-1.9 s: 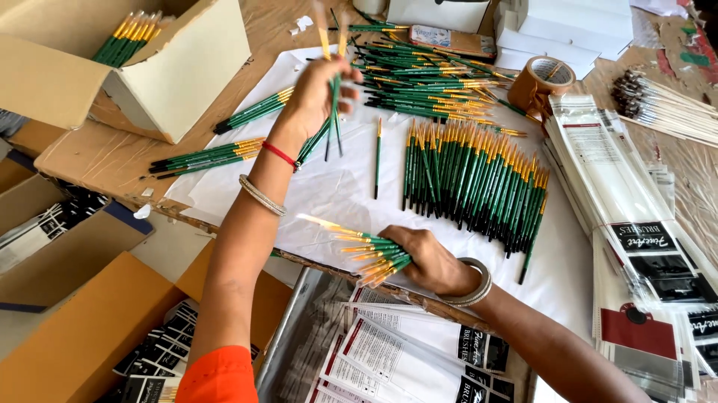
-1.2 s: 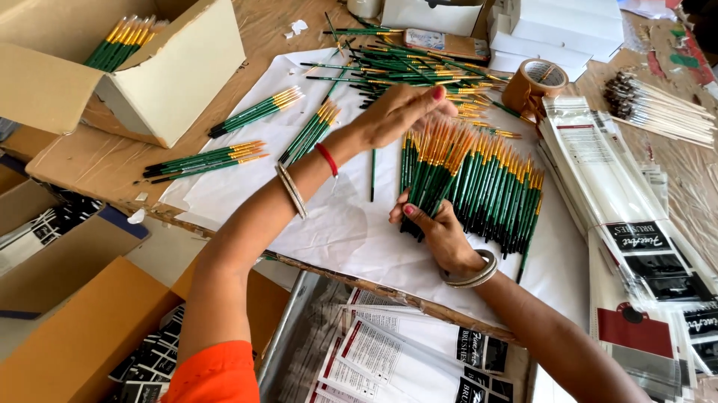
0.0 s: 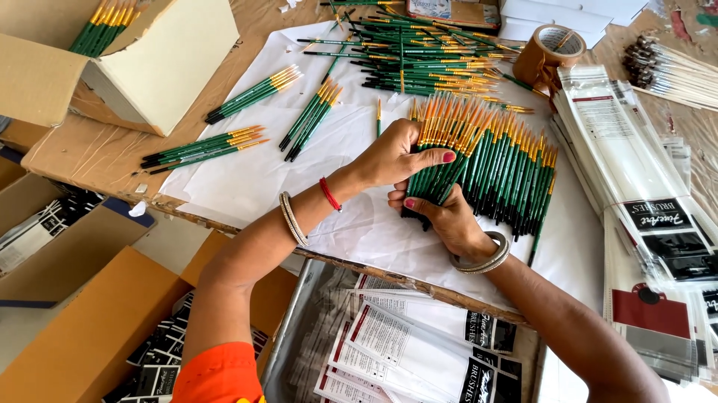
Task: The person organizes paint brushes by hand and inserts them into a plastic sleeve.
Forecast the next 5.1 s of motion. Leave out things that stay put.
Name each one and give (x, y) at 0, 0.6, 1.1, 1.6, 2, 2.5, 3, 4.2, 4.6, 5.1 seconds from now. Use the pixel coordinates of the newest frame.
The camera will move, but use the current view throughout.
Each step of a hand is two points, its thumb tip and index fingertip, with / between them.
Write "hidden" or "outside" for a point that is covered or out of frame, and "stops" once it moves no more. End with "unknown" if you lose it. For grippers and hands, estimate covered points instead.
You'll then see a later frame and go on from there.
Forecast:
bundle of green paint brushes: (441, 160) (431, 165) (378, 248) (432, 156) (434, 163) (436, 164) (431, 160) (438, 136) (454, 134) (449, 128)
single green paint brush: (378, 125) (378, 125) (378, 125) (378, 125) (378, 125) (378, 125) (378, 125) (378, 125) (377, 165) hidden
single green paint brush: hidden (432, 109) (392, 142) hidden hidden hidden hidden hidden hidden hidden
small bunch of green paint brushes: hidden hidden hidden hidden hidden hidden hidden (221, 161) (205, 168) (205, 168)
left hand: (451, 156)/(452, 152) (430, 128)/(430, 127) (384, 132)/(385, 131) (425, 89)/(463, 125) (452, 158)/(462, 147) (451, 158)/(471, 146) (441, 147)/(460, 144) (277, 175)/(250, 146) (391, 122)/(381, 128) (427, 138)/(414, 128)
right hand: (408, 201)/(398, 186) (404, 203)/(395, 189) (395, 252)/(369, 234) (407, 195)/(397, 189) (407, 197)/(397, 187) (404, 200)/(394, 186) (402, 199)/(395, 194) (427, 161)/(415, 172) stops

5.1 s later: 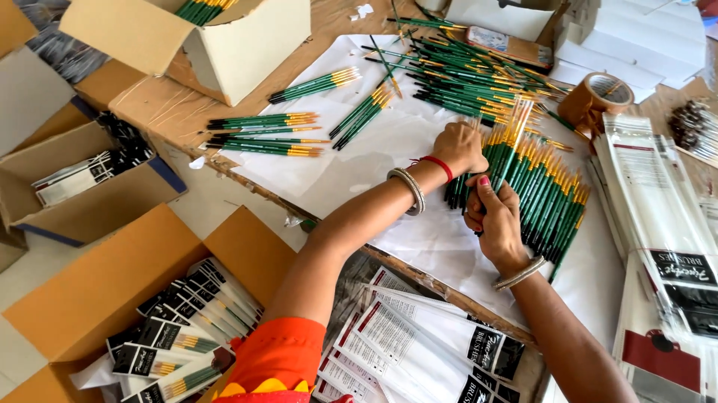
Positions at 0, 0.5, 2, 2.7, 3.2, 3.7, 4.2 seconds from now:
bundle of green paint brushes: (507, 151) (503, 156) (479, 172) (487, 173) (491, 171) (487, 167) (476, 171)
left hand: (475, 160)/(464, 149) (466, 153)/(463, 146) (491, 199)/(500, 188) (480, 195)/(485, 191) (480, 172)/(492, 152) (475, 172)/(484, 161) (472, 124)/(480, 111)
right hand: (483, 178)/(470, 187) (480, 180)/(469, 189) (442, 204)/(437, 195) (447, 197)/(444, 182) (447, 195)/(450, 178) (445, 195)/(449, 176) (440, 197)/(438, 186)

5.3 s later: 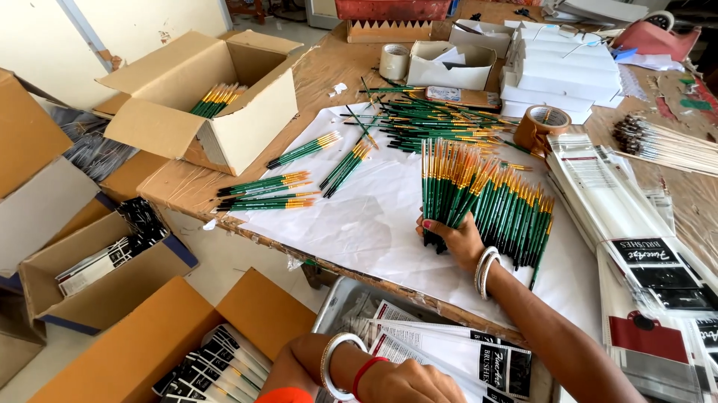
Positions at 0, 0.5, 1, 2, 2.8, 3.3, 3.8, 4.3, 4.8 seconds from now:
bundle of green paint brushes: (451, 193) (449, 192) (450, 194) (452, 195) (451, 202) (450, 204) (448, 207) (447, 201) (451, 198)
single green paint brush: hidden hidden hidden hidden hidden hidden (442, 301) (414, 190) (421, 219)

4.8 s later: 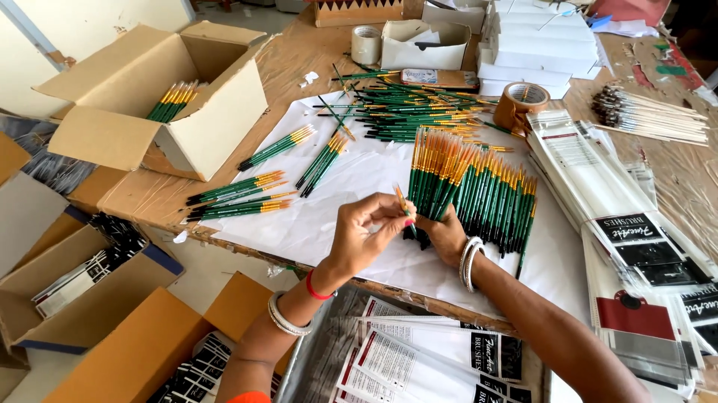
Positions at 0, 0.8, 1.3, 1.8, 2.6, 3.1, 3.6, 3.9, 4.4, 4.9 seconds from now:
bundle of green paint brushes: (438, 185) (425, 188) (431, 187) (421, 187) (431, 189) (428, 191) (428, 191) (428, 188) (427, 192) (419, 190)
single green paint brush: (407, 209) (394, 190) hidden hidden hidden hidden hidden hidden hidden hidden
left hand: (407, 220)/(408, 208) (398, 183)/(393, 186) (417, 176)/(402, 182) (431, 204)/(428, 201) (430, 201)/(427, 208) (429, 206)/(429, 205) (427, 206)/(432, 202) (426, 204)/(427, 207) (424, 206)/(429, 205) (422, 200)/(423, 206)

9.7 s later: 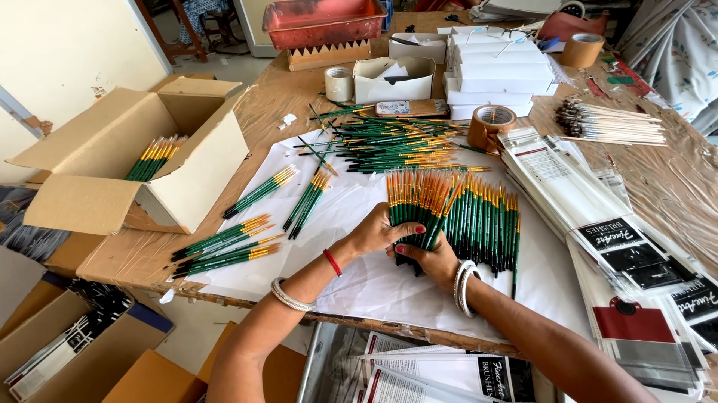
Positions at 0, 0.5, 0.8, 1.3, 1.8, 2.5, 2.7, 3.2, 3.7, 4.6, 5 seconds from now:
bundle of green paint brushes: (420, 216) (415, 216) (414, 216) (415, 215) (415, 216) (407, 216) (406, 220) (403, 219) (409, 220) (411, 218) (418, 222)

